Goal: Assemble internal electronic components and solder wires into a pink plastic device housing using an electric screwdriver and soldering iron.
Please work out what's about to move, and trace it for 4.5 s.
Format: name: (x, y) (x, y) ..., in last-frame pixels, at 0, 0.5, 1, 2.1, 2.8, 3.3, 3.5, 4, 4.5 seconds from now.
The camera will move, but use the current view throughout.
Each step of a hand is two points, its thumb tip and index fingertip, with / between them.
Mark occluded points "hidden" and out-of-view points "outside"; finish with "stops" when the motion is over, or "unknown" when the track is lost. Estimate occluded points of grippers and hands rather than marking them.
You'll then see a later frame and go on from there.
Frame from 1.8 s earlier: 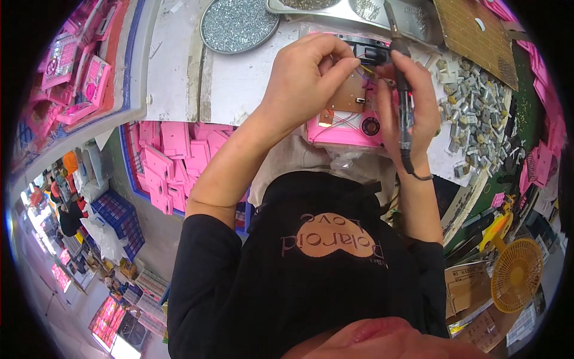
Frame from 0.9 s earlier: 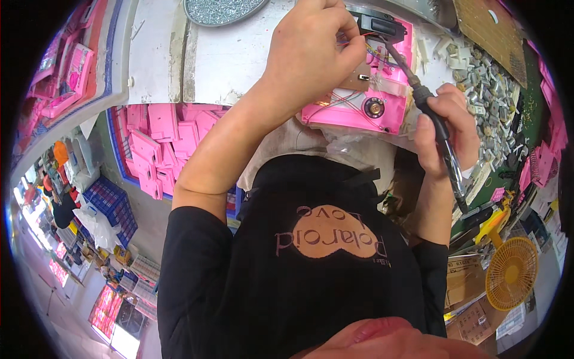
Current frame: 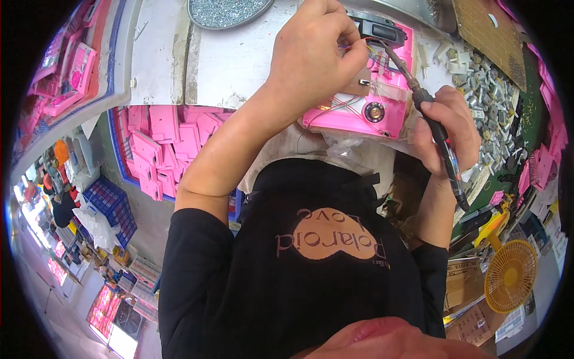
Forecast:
black soldering iron: (429, 110) (429, 107) (429, 103) (451, 121) (448, 92) (424, 84) (450, 107) (438, 153) (435, 148)
left hand: (361, 43)/(349, 41) (361, 45)/(350, 41) (361, 43)/(351, 40) (359, 42)/(348, 38) (382, 82)/(385, 76) (381, 81)/(384, 75) (378, 91)/(379, 85) (368, 97)/(370, 91) (368, 96)/(371, 91)
right hand: (417, 110)/(426, 101) (418, 108)/(424, 92) (417, 103)/(422, 88) (445, 128)/(459, 113) (424, 102)/(446, 76) (401, 85)/(416, 58) (433, 116)/(448, 96) (435, 156)/(436, 139) (431, 147)/(430, 133)

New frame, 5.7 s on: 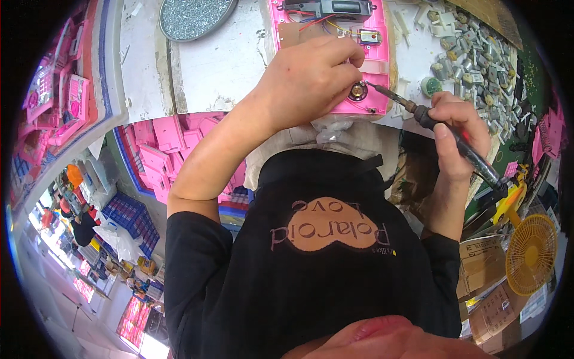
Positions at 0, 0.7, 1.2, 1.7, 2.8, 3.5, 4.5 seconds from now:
black soldering iron: (439, 127) (434, 121) (496, 160) (543, 185) hidden hidden hidden
left hand: (347, 82)/(356, 75) (348, 83)/(355, 77) (344, 84)/(351, 77) (332, 82)/(347, 71) (332, 81)/(347, 67) (349, 59)/(358, 36) (342, 49)/(347, 32)
right hand: (435, 128)/(435, 110) (429, 113)/(427, 102) (499, 153)/(500, 139) (548, 190)/(548, 187) (384, 42)/(396, 38) (376, 37)/(391, 39) (375, 38)/(385, 43)

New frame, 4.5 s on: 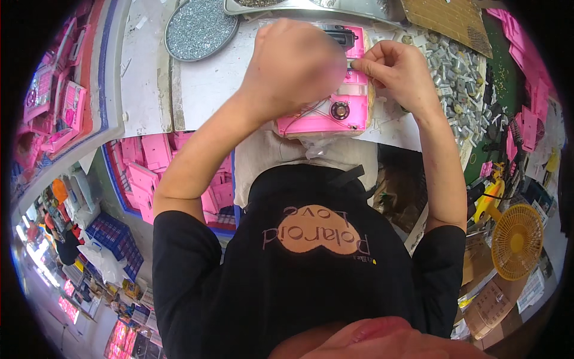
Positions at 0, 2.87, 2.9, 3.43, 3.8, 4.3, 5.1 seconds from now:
left hand: (329, 75)/(334, 61) (312, 100)/(274, 45) (312, 101)/(272, 47) (282, 93)/(271, 64) (202, 35)/(196, 37) (199, 22)/(188, 33) (292, 42)/(272, 43)
right hand: (357, 64)/(365, 67) (363, 101)/(363, 70) (361, 101)/(360, 71) (363, 101)/(352, 74) (300, 38)/(304, 28) outside (365, 19)/(367, 14)

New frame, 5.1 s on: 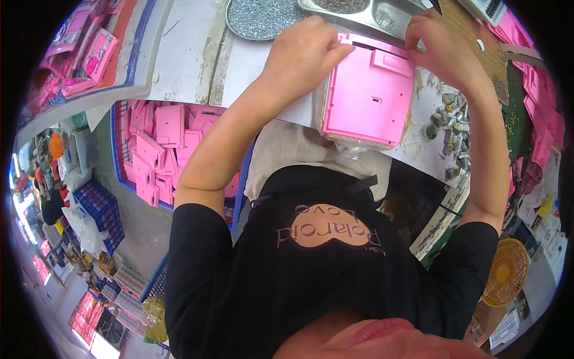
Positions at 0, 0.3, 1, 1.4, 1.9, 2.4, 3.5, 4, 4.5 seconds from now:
gray electric screwdriver: hidden hidden hidden hidden hidden hidden hidden (496, 104) (516, 140)
left hand: (350, 51)/(331, 47) (359, 54)/(342, 47) (274, 17)/(263, 20) (291, 16)/(281, 16) (327, 63)/(315, 60) (343, 83)/(333, 77) (383, 97)/(374, 92) (380, 91)/(374, 87) (398, 91)/(390, 88)
right hand: (414, 49)/(417, 46) (367, 10)/(369, 6) outside (428, 98)/(421, 95) (399, 93)/(404, 90) (408, 98)/(411, 94) unknown

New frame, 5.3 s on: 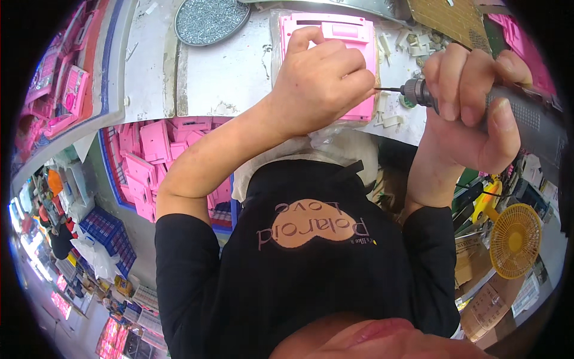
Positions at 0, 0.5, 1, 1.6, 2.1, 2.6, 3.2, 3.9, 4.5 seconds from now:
gray electric screwdriver: (502, 115) (482, 129) (461, 111) (475, 122) (463, 162) (463, 142) (446, 83) (462, 41) (468, 39)
left hand: (368, 89)/(361, 83) (336, 93)/(347, 88) (331, 97)/(334, 90) (205, 6)/(201, 8) (256, 5)/(253, 3) (318, 79)/(317, 72) (316, 82)/(317, 74) (316, 83)/(316, 76) (314, 92)/(318, 82)
right hand: (505, 127)/(509, 52) (498, 171)/(512, 101) (465, 152)/(462, 64) (468, 124)/(475, 72) (411, 149)/(431, 124) (403, 125)/(420, 123) (373, 74)/(400, 69) (463, 74)/(441, 19) (484, 59)/(456, 1)

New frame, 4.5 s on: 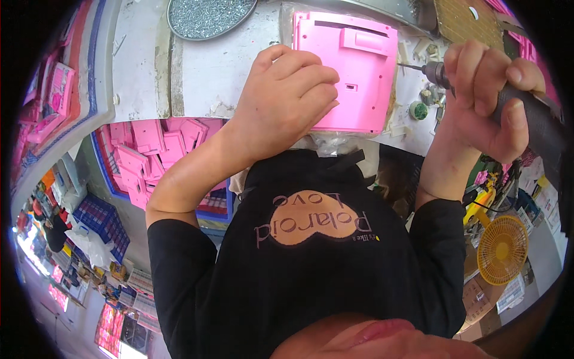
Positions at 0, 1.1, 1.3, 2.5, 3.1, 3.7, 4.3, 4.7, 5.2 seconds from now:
gray electric screwdriver: (509, 103) (515, 60) (510, 43) (500, 151) (466, 82) outside outside outside (433, 172)
left hand: (325, 101)/(332, 93) (317, 83)/(320, 74) (323, 83)/(324, 74) (316, 89)/(319, 85) (307, 85)/(310, 80) (314, 94)/(310, 82) (328, 103)/(323, 99) (327, 96)/(324, 90) (313, 99)/(314, 94)
right hand: (516, 122)/(515, 67) (460, 13)/outside outside (498, 196)/(495, 107) (488, 105)/(422, 7) outside outside outside (427, 212)/(391, 123)

